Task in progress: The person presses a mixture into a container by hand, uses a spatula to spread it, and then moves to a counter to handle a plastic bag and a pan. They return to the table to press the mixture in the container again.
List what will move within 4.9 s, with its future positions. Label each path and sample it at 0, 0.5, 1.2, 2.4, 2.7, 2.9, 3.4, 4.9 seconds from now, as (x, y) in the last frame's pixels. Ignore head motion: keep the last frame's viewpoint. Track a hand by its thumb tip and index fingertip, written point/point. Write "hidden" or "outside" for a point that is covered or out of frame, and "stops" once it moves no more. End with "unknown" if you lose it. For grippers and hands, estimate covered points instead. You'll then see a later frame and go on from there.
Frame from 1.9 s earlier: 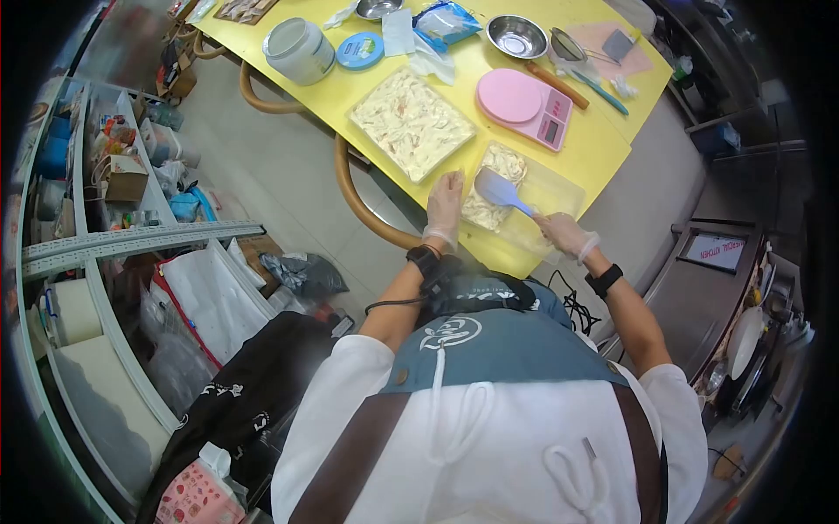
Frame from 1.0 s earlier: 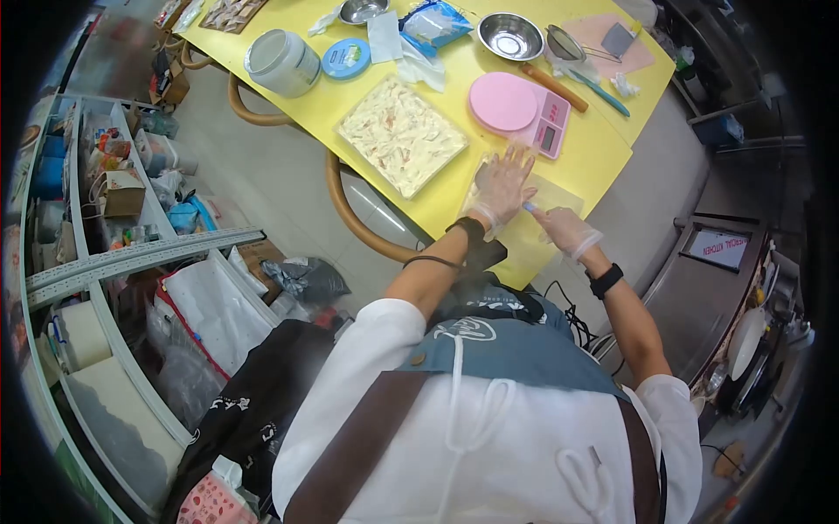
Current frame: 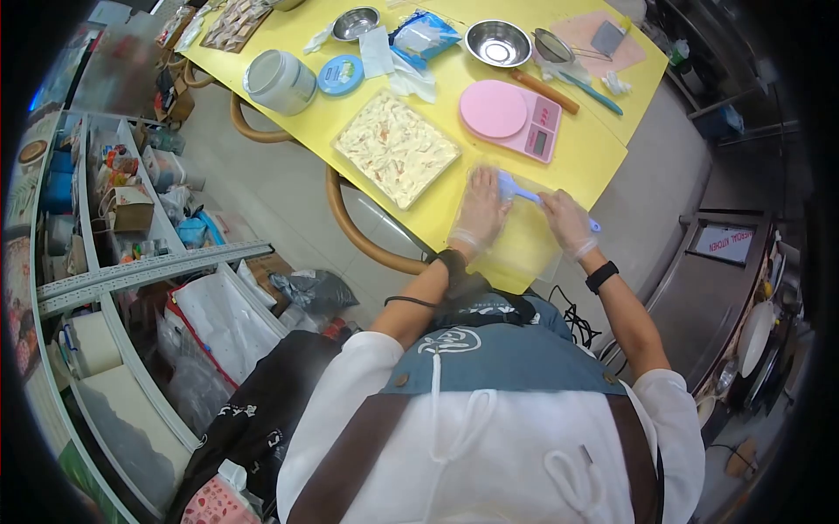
lavender silicone spatula: (535, 198) (532, 196) (528, 198) (538, 217) (529, 198) (530, 192) (533, 200) (509, 248)
left hand: (510, 200)/(495, 171) (505, 197)/(493, 173) (465, 216)/(455, 190) (469, 176)/(467, 163) (467, 169)/(465, 161) (474, 167)/(468, 161) (478, 164)/(471, 157) (444, 227)/(445, 221)
right hand: (545, 206)/(542, 197) (538, 199)/(543, 202) (540, 206)/(549, 210) (550, 235)/(547, 217) (548, 213)/(537, 194) (546, 206)/(534, 189) (546, 209)/(543, 200) (521, 261)/(524, 257)

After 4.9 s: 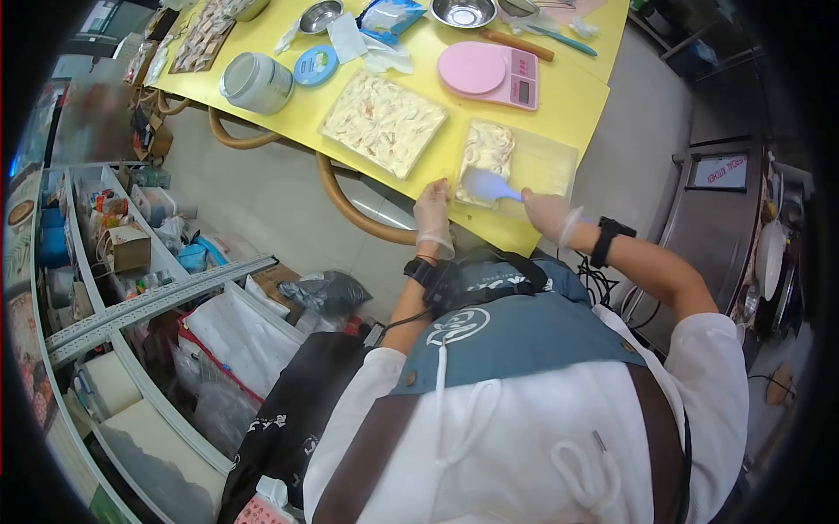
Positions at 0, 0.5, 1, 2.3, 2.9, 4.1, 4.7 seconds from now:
lavender silicone spatula: (515, 195) (530, 187) (515, 200) (513, 194) (521, 166) (518, 172) (521, 175)
left hand: (446, 187)/(446, 183) (458, 190)/(447, 182) (448, 186)/(450, 184) (467, 175)/(456, 172) (463, 175)/(453, 162) (506, 155)/(508, 131) (505, 146)/(508, 126)
right hand: (531, 206)/(533, 202) (535, 197)/(543, 201) (515, 202)/(528, 204) (508, 196)/(525, 205) (522, 168)/(526, 171) (515, 180)/(518, 188) (517, 183)/(519, 192)

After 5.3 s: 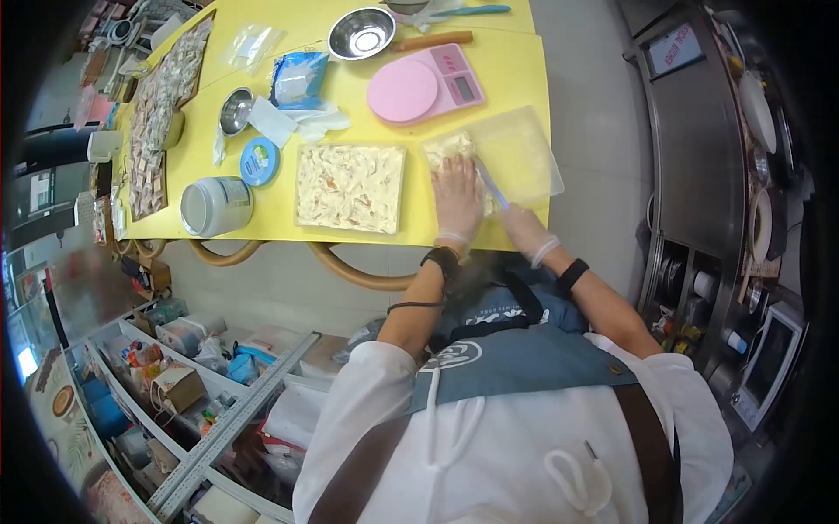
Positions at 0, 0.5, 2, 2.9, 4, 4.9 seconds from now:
lavender silicone spatula: (502, 202) (513, 215) (518, 209) (522, 212) (526, 216) (559, 171)
left hand: (477, 188)/(468, 159) (485, 206)/(470, 162) (483, 220)/(489, 200) (499, 216)/(482, 179) (492, 198)/(478, 170) (477, 210)/(454, 173)
right hand: (499, 216)/(507, 219) (508, 226)/(516, 233) (518, 214)/(525, 228) (524, 226)/(526, 228) (522, 222)/(534, 230) (550, 178)/(551, 177)

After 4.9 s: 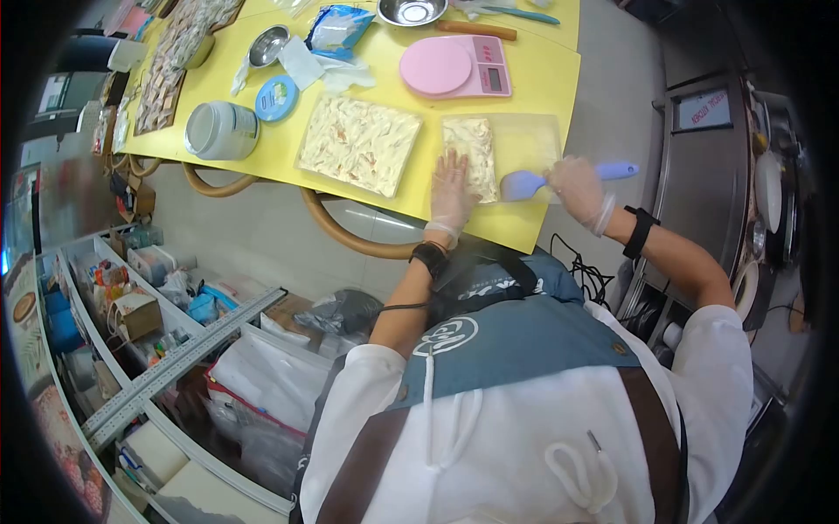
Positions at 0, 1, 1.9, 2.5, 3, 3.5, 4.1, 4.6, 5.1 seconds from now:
lavender silicone spatula: (566, 177) (544, 170) (532, 158) (550, 128) (545, 111) (538, 110) (533, 158) (541, 168) (546, 173)
left hand: (477, 195)/(464, 154) (493, 206)/(475, 169) (502, 185)/(481, 149) (493, 171)/(478, 142) (491, 158)/(480, 129) (491, 148)/(476, 121) (478, 180)/(466, 151) (490, 200)/(479, 161) (450, 201)/(428, 181)
right hand: (556, 181)/(557, 180) (530, 178)/(532, 178) (511, 171)/(514, 172) (532, 136)/(536, 139) (530, 124)/(530, 123) (526, 121)/(526, 121) (519, 174)/(518, 173) (526, 181)/(527, 183) (553, 178)/(562, 183)

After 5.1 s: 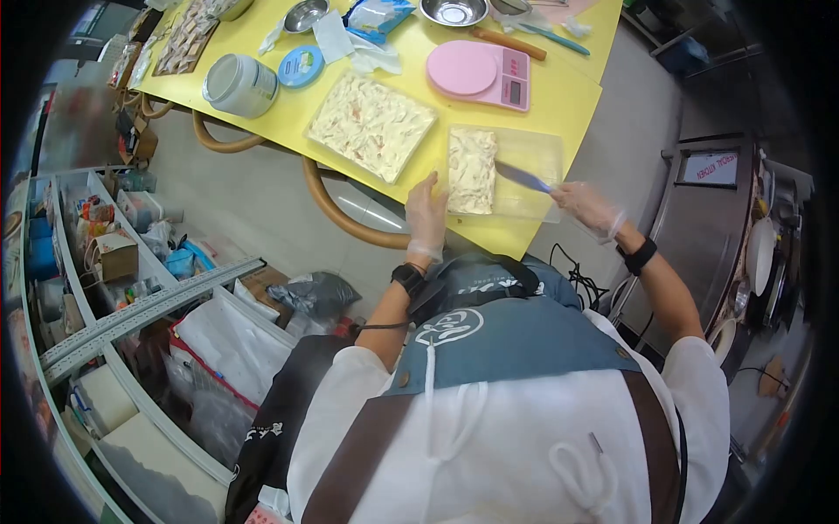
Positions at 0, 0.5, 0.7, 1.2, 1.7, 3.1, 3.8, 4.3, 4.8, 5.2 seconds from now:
lavender silicone spatula: (548, 189) (530, 194) (518, 205) (517, 203) (509, 202) (505, 168) (510, 201) (510, 159) (547, 174) (542, 178)
left hand: (449, 198)/(432, 174) (452, 190)/(443, 171) (448, 189)/(442, 172) (444, 188)/(442, 178) (446, 183)/(433, 168) (443, 181)/(429, 159) (439, 180)/(431, 162) (457, 177)/(441, 150) (483, 168)/(468, 137) (491, 161)/(470, 131)
right hand: (553, 194)/(561, 201) (530, 198)/(523, 191) (511, 208)/(521, 209) (515, 206)/(516, 206) (503, 202)/(504, 199) (499, 162)/(503, 163) (510, 203)/(499, 198) (494, 160)/(510, 162) (541, 177)/(542, 175) (535, 181)/(539, 189)

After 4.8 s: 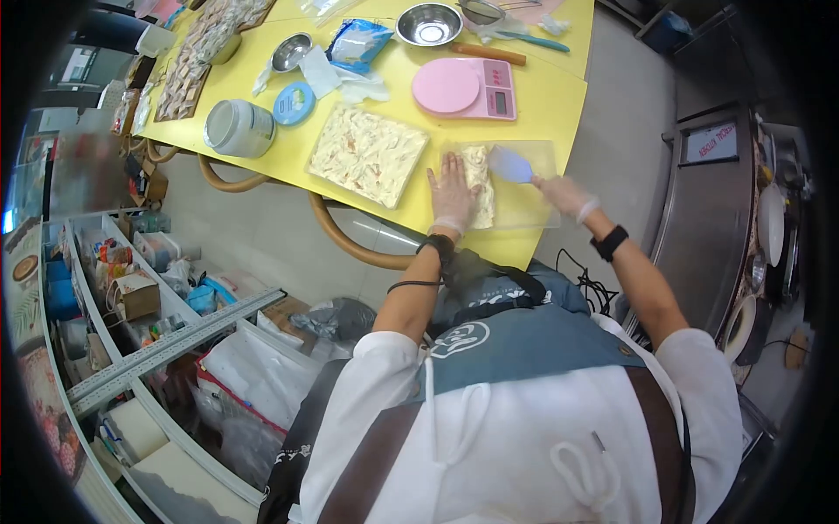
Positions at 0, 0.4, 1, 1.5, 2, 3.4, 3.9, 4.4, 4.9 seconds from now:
lavender silicone spatula: (539, 181) (533, 186) (538, 191) (508, 185) (515, 230) (559, 145) (436, 11) (441, 27) (441, 27)
left hand: (478, 183)/(459, 154) (485, 175)/(461, 148) (495, 173)/(480, 144) (465, 183)/(450, 155) (466, 181)/(449, 155) (350, 206)/(358, 189) (371, 217)/(389, 189) (380, 207)/(405, 175) (595, 236)/(619, 235)
right hand: (536, 184)/(537, 182) (530, 189)/(536, 195) (538, 195)/(541, 201) (505, 196)/(509, 197) (511, 242)/(515, 244) (562, 153)/(562, 147) (447, 16)/(440, 7) (443, 105)/(431, 86) (679, 214)/(669, 226)

